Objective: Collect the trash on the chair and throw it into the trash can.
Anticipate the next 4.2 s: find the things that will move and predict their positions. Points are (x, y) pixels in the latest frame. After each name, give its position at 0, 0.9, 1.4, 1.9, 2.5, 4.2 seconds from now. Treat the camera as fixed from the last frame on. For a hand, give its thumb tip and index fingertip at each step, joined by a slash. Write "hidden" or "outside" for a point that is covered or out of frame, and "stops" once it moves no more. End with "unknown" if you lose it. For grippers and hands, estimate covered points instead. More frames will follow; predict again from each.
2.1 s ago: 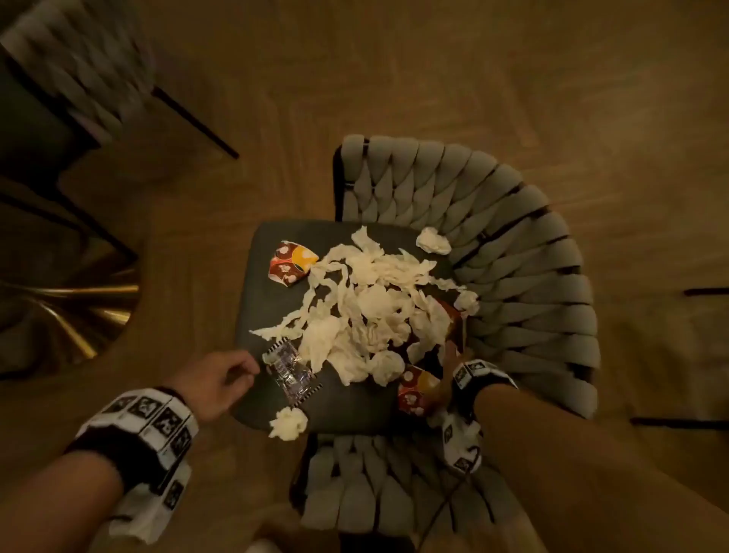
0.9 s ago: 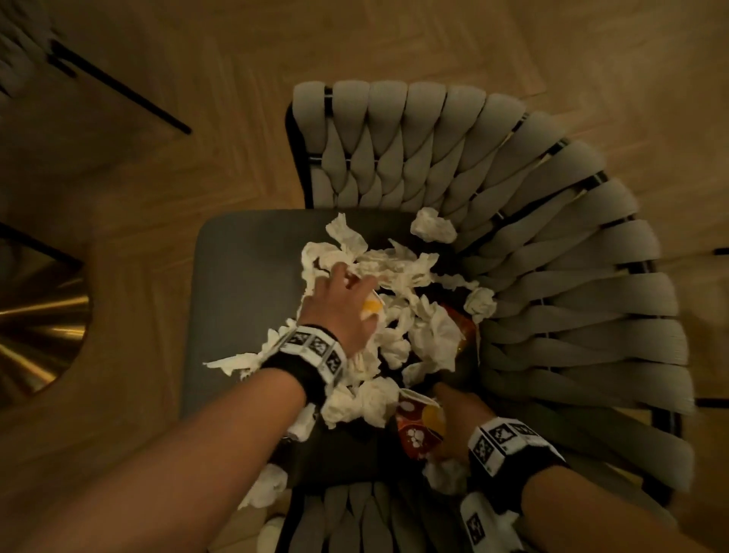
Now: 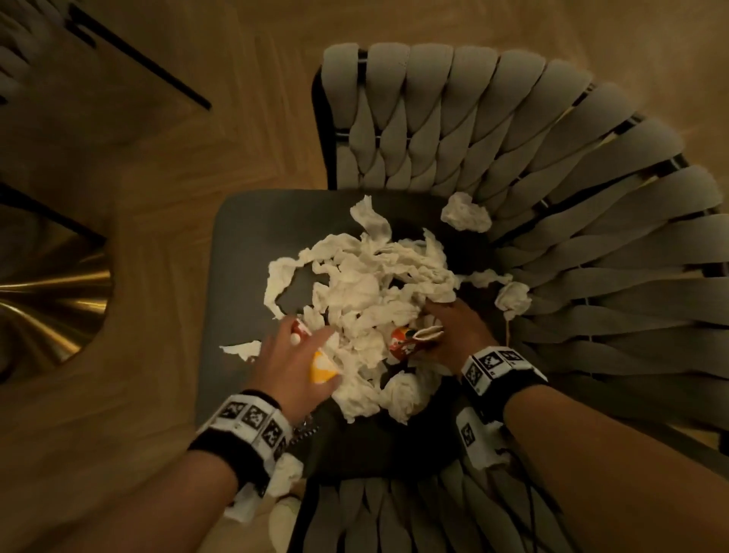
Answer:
red and yellow paper cup: (316, 357) outside hidden hidden hidden outside
red and yellow paper cup: (412, 340) (501, 403) hidden hidden hidden outside
large bunch of white tissues: (355, 336) (202, 534) hidden hidden hidden hidden
crumpled white tissue sheet: hidden (458, 496) outside hidden hidden hidden
left hand: (342, 382)/(335, 329) outside/(113, 531) unknown
right hand: (402, 363)/(413, 308) (466, 477)/(470, 368) unknown

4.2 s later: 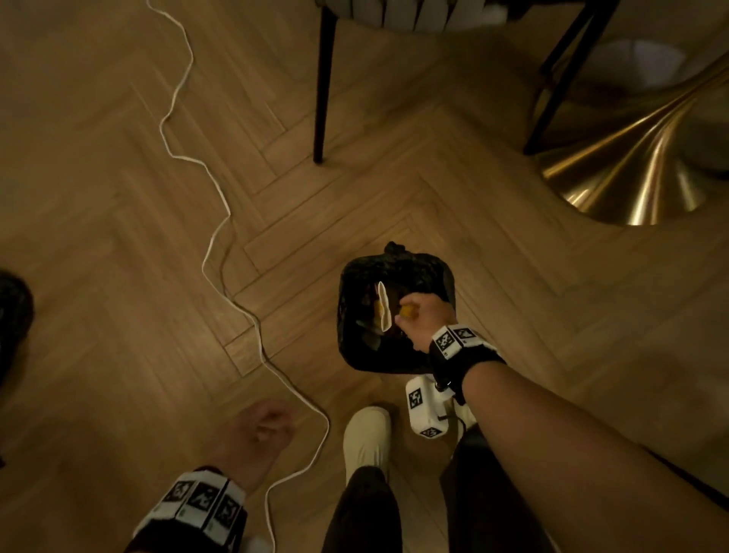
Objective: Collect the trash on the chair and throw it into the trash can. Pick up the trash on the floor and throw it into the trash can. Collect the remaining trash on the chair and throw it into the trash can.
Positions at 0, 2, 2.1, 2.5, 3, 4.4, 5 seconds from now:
red and yellow paper cup: (407, 310) (433, 328) stops
right hand: (392, 318)/(398, 304) (458, 380)/(474, 343) (570, 473)/(560, 445) unknown

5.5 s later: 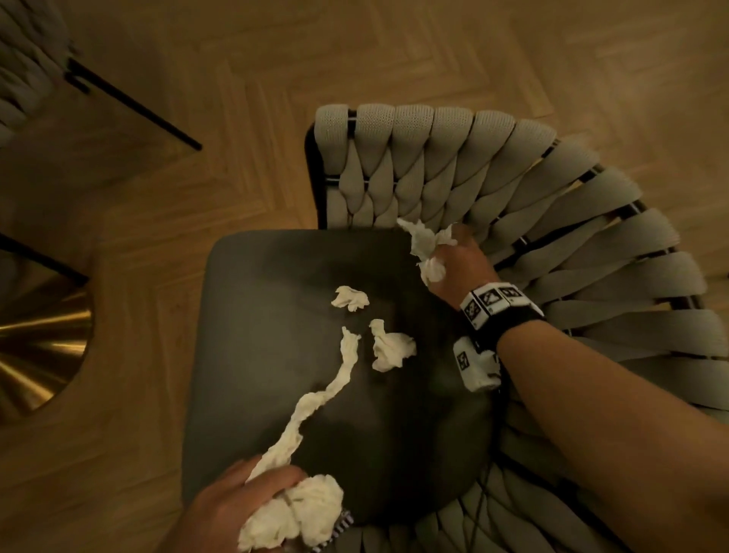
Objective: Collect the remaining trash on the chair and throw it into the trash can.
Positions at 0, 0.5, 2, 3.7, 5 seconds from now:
clear wrapper with striped edges: (330, 514) outside hidden hidden hidden
white tissue wad with twisted strip: (302, 483) (262, 517) outside outside outside
bunch of crumpled white tissues: (428, 251) (423, 295) outside outside outside
white tissue ball: (447, 237) (459, 269) hidden hidden hidden
right hand: (417, 263)/(434, 260) (418, 318)/(428, 308) outside unknown

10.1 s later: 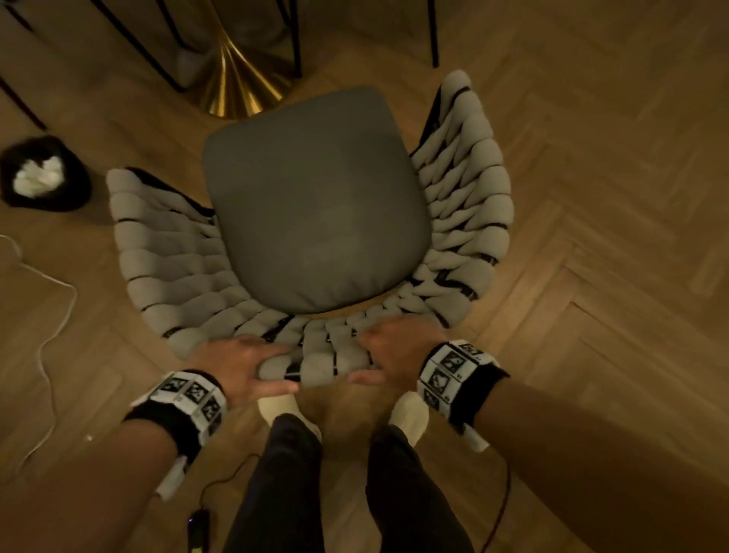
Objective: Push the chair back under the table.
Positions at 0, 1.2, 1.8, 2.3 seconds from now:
left hand: (305, 384)/(300, 345) (99, 193)/(108, 204) (69, 131)/(86, 149) (62, 104)/(63, 129)
right hand: (348, 377)/(365, 340) (157, 191)/(217, 192) (109, 116)/(179, 132) (105, 93)/(167, 106)

